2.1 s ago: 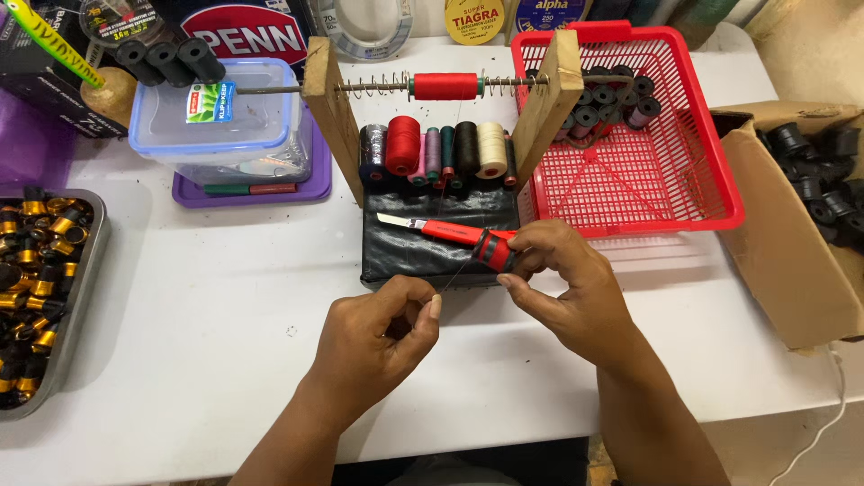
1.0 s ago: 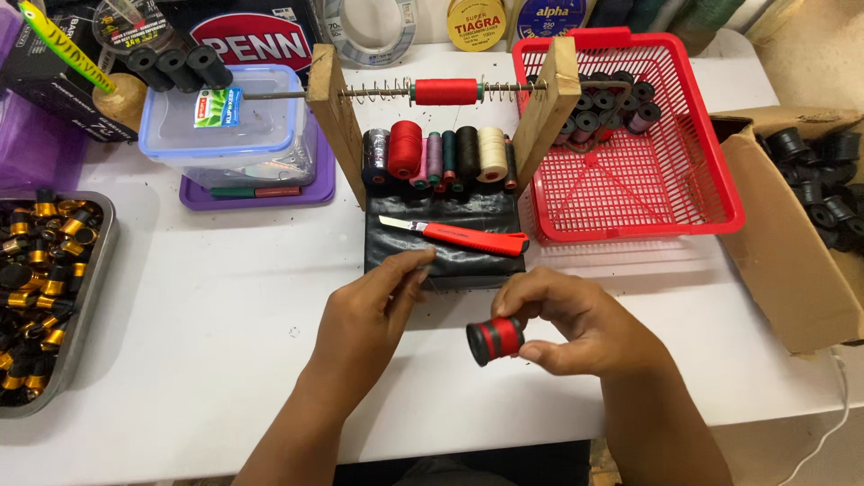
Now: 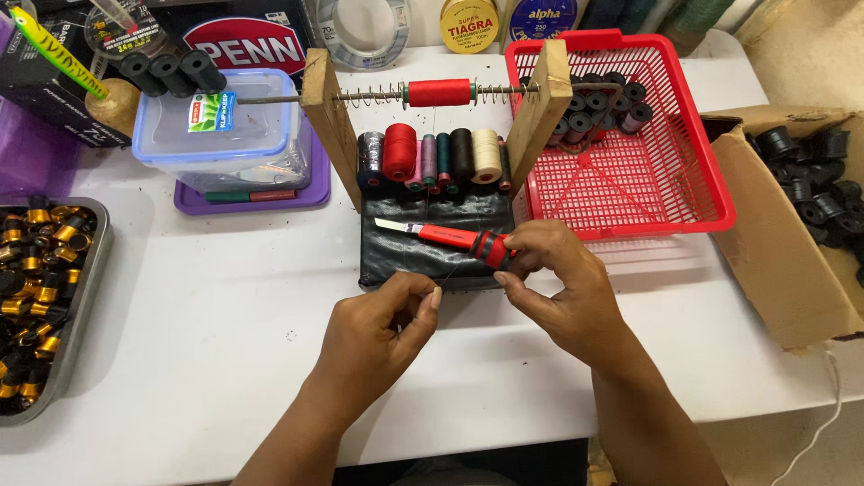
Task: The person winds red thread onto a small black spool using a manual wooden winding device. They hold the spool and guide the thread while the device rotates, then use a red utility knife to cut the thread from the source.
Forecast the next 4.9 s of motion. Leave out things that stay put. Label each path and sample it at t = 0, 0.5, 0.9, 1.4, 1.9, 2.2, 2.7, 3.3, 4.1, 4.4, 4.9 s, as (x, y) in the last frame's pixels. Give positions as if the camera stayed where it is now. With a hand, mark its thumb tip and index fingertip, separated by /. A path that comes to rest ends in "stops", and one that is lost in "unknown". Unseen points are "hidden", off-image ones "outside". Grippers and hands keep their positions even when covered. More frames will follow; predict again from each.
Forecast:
small black spool wrapped with red thread: (493, 250) (510, 247) (517, 268) (472, 310) (486, 252) (502, 244) (504, 243) (508, 240) (516, 235) stops
left hand: (436, 301)/(431, 302) (441, 299)/(442, 291) (437, 295)/(442, 277) (413, 280)/(417, 270) (437, 302)/(432, 303) (446, 305)/(445, 291) (444, 301)/(446, 278) (448, 300)/(450, 284) (447, 301)/(450, 285) (447, 301)/(451, 284) (442, 296)/(442, 265)
right hand: (500, 277)/(507, 246) (526, 277)/(535, 241) (541, 289)/(539, 255) (487, 324)/(472, 295) (498, 280)/(502, 249) (513, 272)/(522, 236) (516, 271)/(526, 237) (521, 266)/(532, 230) stops

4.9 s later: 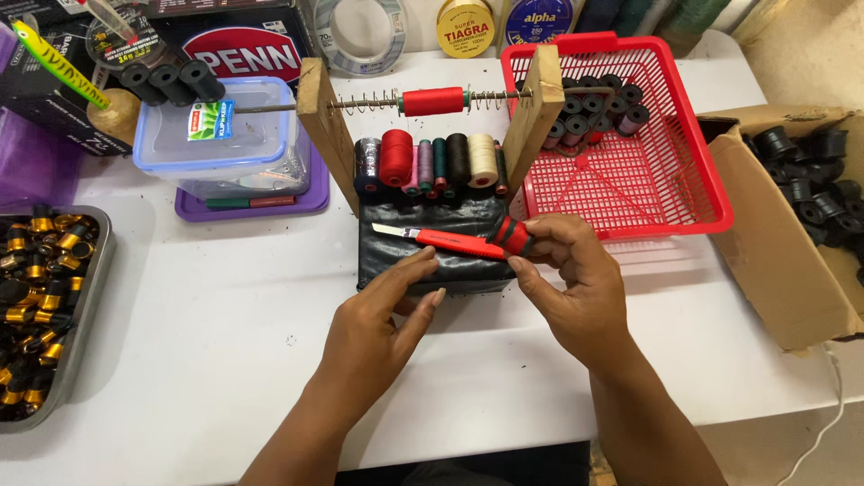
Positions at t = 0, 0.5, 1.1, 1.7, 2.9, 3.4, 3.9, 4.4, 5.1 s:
small black spool wrapped with red thread: (512, 236) (502, 234) (499, 236) (486, 244) (490, 241) (491, 240) (496, 245) (500, 245) (511, 232)
left hand: (438, 301)/(438, 270) (453, 310)/(450, 319) (485, 274)/(482, 220) (461, 269)/(466, 277) (459, 273)/(467, 256) (457, 272)/(465, 252) (473, 285)/(479, 252) (478, 290)/(483, 253) (462, 277)/(465, 280)
right hand: (513, 265)/(529, 231) (506, 261)/(522, 230) (504, 264)/(523, 235) (492, 268)/(508, 228) (489, 261)/(496, 225) (488, 262)/(500, 223) (494, 263)/(498, 225) (500, 260)/(503, 229) (514, 254)/(520, 217)

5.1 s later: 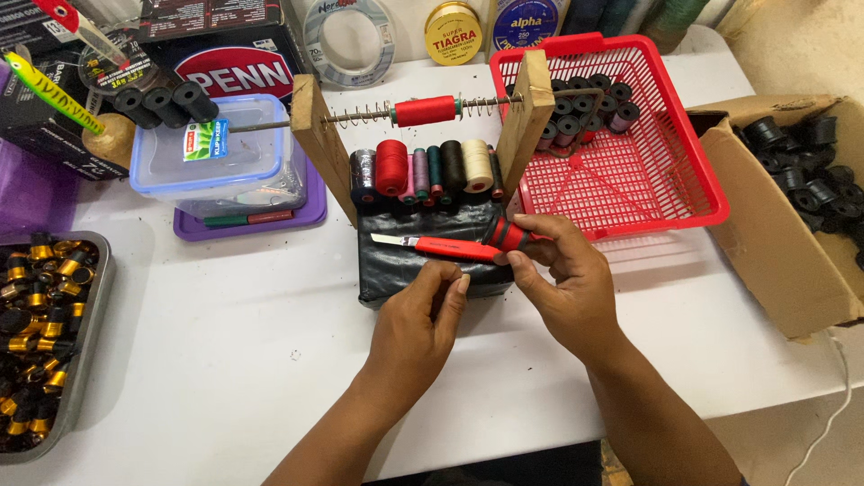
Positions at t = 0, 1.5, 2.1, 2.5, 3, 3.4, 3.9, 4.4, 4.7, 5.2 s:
small black spool wrapped with red thread: (508, 236) (523, 280) (518, 347) (474, 320) (474, 272) (476, 259) (489, 246) (507, 239) (519, 231) (534, 225)
left hand: (462, 283)/(465, 286) (444, 277)/(450, 242) (410, 262)/(412, 231) (401, 280)/(399, 283) (408, 306)/(404, 312) (412, 308)/(408, 318) (426, 307)/(420, 319) (437, 298)/(433, 306) (438, 289)/(438, 292) (440, 275)/(446, 272)
right hand: (512, 258)/(516, 220) (555, 279)/(529, 256) (543, 330)/(513, 312) (490, 330)/(482, 307) (485, 296)/(481, 266) (490, 286)/(487, 259) (497, 275)/(505, 237) (513, 261)/(522, 228) (528, 250)/(534, 224) (565, 227)/(540, 219)

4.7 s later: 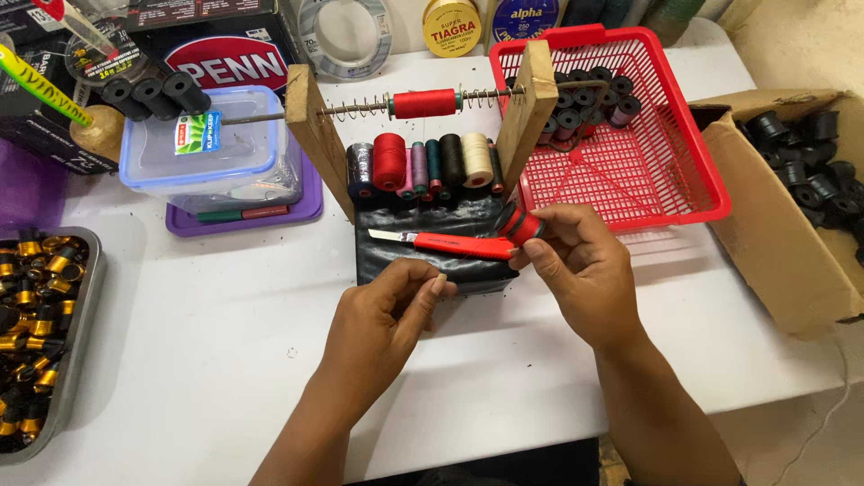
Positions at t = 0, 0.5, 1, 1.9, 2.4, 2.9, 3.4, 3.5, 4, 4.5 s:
small black spool wrapped with red thread: (521, 227) (537, 220) (532, 260) (466, 274) (479, 252) (485, 240) (498, 227) stops
left hand: (439, 287)/(439, 289) (441, 272)/(447, 269) (420, 270)/(434, 255) (403, 292)/(401, 283) (415, 296)/(415, 292) (419, 290)/(421, 287) (424, 286)/(426, 281) (427, 284)/(428, 280) (435, 286)/(436, 281) (436, 285)/(436, 285)
right hand: (531, 246)/(536, 219) (569, 223)/(543, 215) (565, 264)/(534, 241) (484, 300)/(474, 272) (495, 277)/(488, 251) (500, 265)/(499, 234) (507, 254)/(511, 222) stops

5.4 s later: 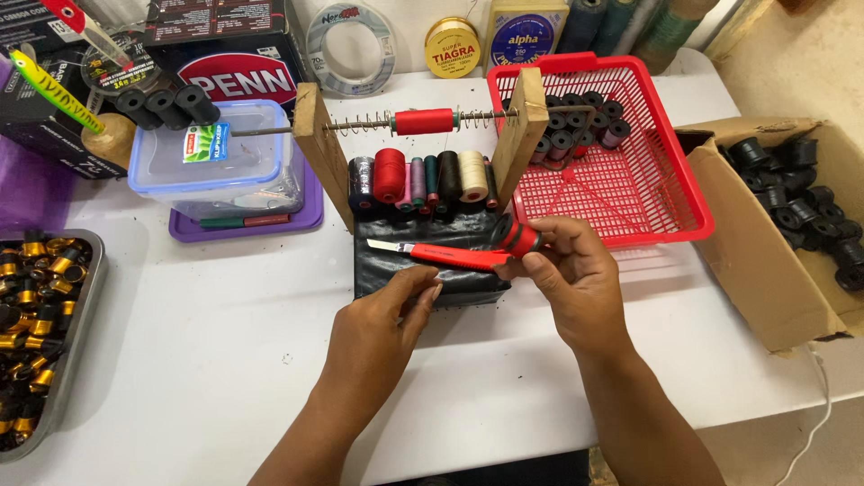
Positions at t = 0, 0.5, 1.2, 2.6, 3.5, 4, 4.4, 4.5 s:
small black spool wrapped with red thread: (516, 238) (517, 250) (512, 260) (452, 361) (468, 266) (479, 256) (487, 247) (490, 248)
left hand: (434, 295)/(432, 280) (424, 293)/(429, 271) (418, 289)/(422, 276) (396, 287)/(388, 256) (399, 308)/(395, 315) (406, 306)/(402, 317) stops
right hand: (529, 257)/(534, 228) (543, 256)/(528, 233) (542, 267)/(519, 243) (470, 373)/(459, 352) (473, 290)/(478, 269) (484, 276)/(492, 259) (491, 270)/(502, 250) (494, 269)/(505, 249)

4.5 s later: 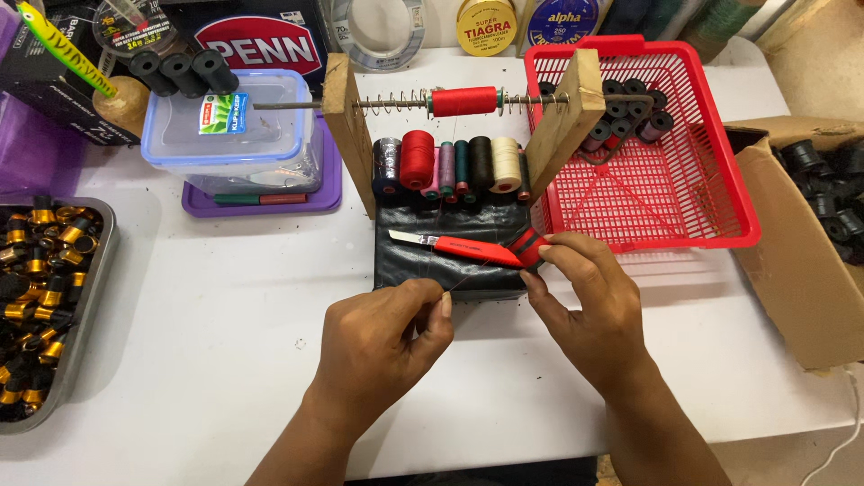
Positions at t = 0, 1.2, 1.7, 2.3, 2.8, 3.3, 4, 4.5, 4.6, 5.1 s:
small black spool wrapped with red thread: (527, 247) (554, 240) (557, 246) (558, 261) (515, 357) (485, 300) (522, 254) (539, 247) (541, 246) (550, 240)
left hand: (438, 298)/(434, 311) (453, 288)/(450, 290) (458, 288)/(460, 284) (454, 286)/(462, 276) (424, 266)/(438, 250) (419, 285)/(421, 276) (444, 302)/(447, 297) (450, 297)/(452, 289) (449, 297)/(453, 288) (456, 298)/(460, 290)
right hand: (529, 269)/(544, 250) (561, 267)/(576, 235) (578, 267)/(579, 234) (589, 278)/(573, 245) (547, 357)/(523, 328) (499, 325)/(495, 291) (526, 284)/(542, 250) (539, 275)/(558, 245) (539, 274)/(561, 243) (550, 272)/(576, 239)

